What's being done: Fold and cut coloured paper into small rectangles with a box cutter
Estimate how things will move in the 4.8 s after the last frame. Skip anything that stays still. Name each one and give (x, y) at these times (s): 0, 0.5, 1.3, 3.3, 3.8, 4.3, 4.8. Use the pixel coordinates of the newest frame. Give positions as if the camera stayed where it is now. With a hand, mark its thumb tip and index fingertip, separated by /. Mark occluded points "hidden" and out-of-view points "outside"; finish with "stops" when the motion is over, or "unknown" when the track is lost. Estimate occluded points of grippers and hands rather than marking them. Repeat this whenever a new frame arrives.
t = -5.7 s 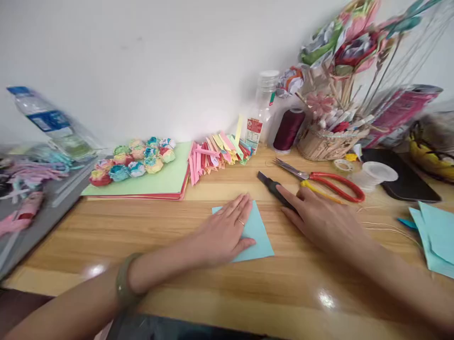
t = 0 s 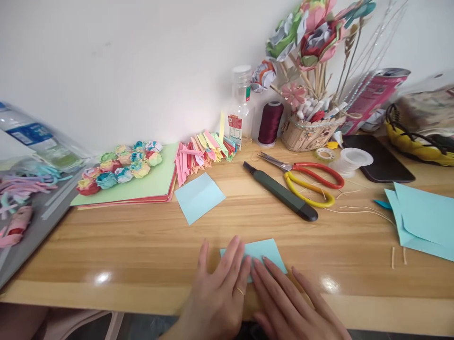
dark green box cutter: (281, 192) (281, 192) (269, 185) hidden (292, 257) (280, 208) (318, 214)
light blue paper piece with diagonal crease: (254, 257) (251, 263) (259, 270) (249, 222) stops
left hand: (243, 283)/(252, 263) (222, 302)/(236, 279) (249, 281)/(272, 277) (246, 212)/(249, 194) (247, 212)/(249, 193) (248, 211)/(245, 190) (251, 264)/(253, 251)

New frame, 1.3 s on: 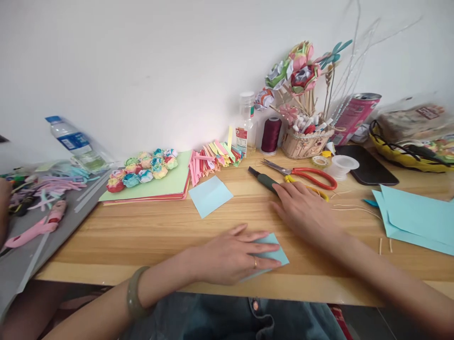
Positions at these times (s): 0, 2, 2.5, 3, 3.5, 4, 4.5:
dark green box cutter: (271, 185) hidden (292, 242) (281, 204) (312, 207) (295, 217) (315, 214)
light blue paper piece with diagonal crease: (264, 254) (254, 218) (255, 217) (256, 217) (255, 215) (263, 189) (263, 189)
light blue paper piece: (211, 196) (211, 196) (211, 196) (211, 196) (211, 196) (212, 194) (242, 246)
left hand: (255, 261)/(275, 259) (252, 207)/(254, 193) (253, 208)/(254, 193) (254, 207)/(251, 189) (257, 245)/(258, 239) (229, 217)/(221, 195) (242, 310)/(255, 255)

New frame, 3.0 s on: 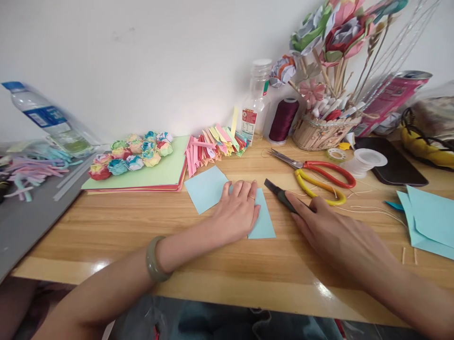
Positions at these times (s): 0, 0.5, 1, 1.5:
dark green box cutter: (291, 203) (332, 210) (310, 220) (336, 220)
light blue paper piece with diagonal crease: (260, 214) (261, 215) (271, 184) (271, 184)
light blue paper piece: (206, 189) (206, 189) (212, 186) (244, 248)
left hand: (259, 205)/(256, 184) (264, 253)/(264, 242) (229, 215)/(221, 189) (241, 315)/(257, 258)
right hand: (299, 216)/(288, 194) (340, 227)/(330, 196) (322, 242)/(310, 213) (274, 312)/(257, 252)

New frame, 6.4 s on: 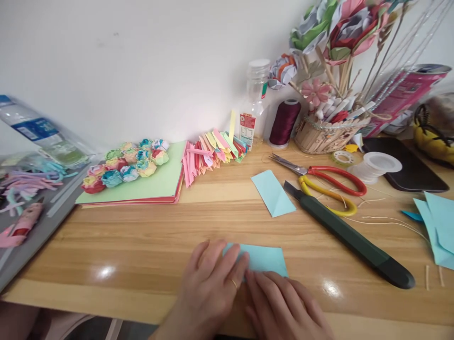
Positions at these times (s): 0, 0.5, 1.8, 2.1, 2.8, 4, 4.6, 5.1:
dark green box cutter: (346, 234) (346, 234) (330, 208) (295, 275) (284, 289) (273, 265) (255, 221) (297, 216)
light blue paper piece: (255, 262) (254, 265) (230, 232) (230, 222) (223, 221) stops
left hand: (239, 268)/(248, 258) (224, 295)/(238, 268) (238, 229)/(243, 211) (237, 218)/(232, 196) (218, 210)/(230, 194) (227, 220)/(231, 198) (228, 219)/(227, 191) (214, 224)/(229, 213)
right hand: (255, 300)/(245, 276) outside/(269, 289) (347, 235)/(349, 210) (329, 306)/(302, 259) (317, 323)/(286, 283) (302, 293)/(275, 260) (272, 236)/(257, 211) (310, 242)/(299, 207)

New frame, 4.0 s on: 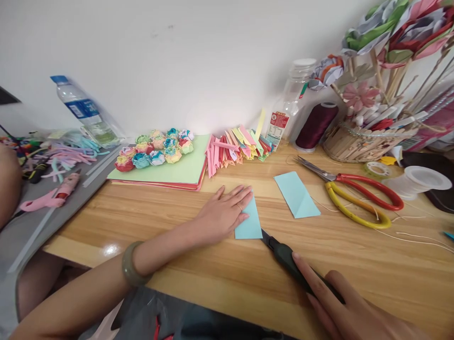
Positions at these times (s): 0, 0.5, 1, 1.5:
dark green box cutter: (294, 265) (278, 219) (329, 220) hidden
light blue paper piece: (248, 216) (249, 216) (249, 216) (288, 189)
left hand: (248, 215)/(253, 194) (248, 215)/(250, 188) (237, 216)/(252, 208) (282, 208)/(287, 186)
right hand: (324, 299)/(301, 259) (297, 236)/(282, 210) (340, 248)/(333, 211) unknown

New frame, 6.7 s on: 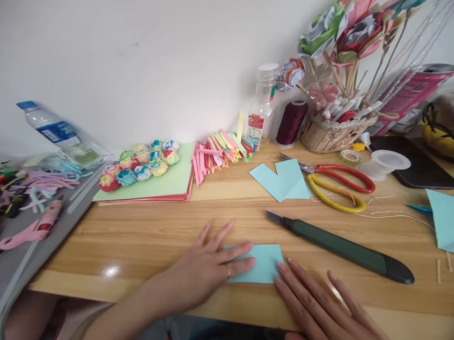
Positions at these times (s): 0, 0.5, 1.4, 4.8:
dark green box cutter: (339, 246) (312, 233) (311, 257) (278, 255)
light blue paper piece: (254, 263) (221, 226) (231, 226) (236, 222)
left hand: (226, 268)/(256, 263) (229, 258)/(222, 231) (242, 208)/(248, 204) (235, 234)/(241, 206)
right hand: (286, 325)/(275, 284) (326, 268)/(325, 229) (340, 290)/(324, 251) (297, 280)/(274, 247)

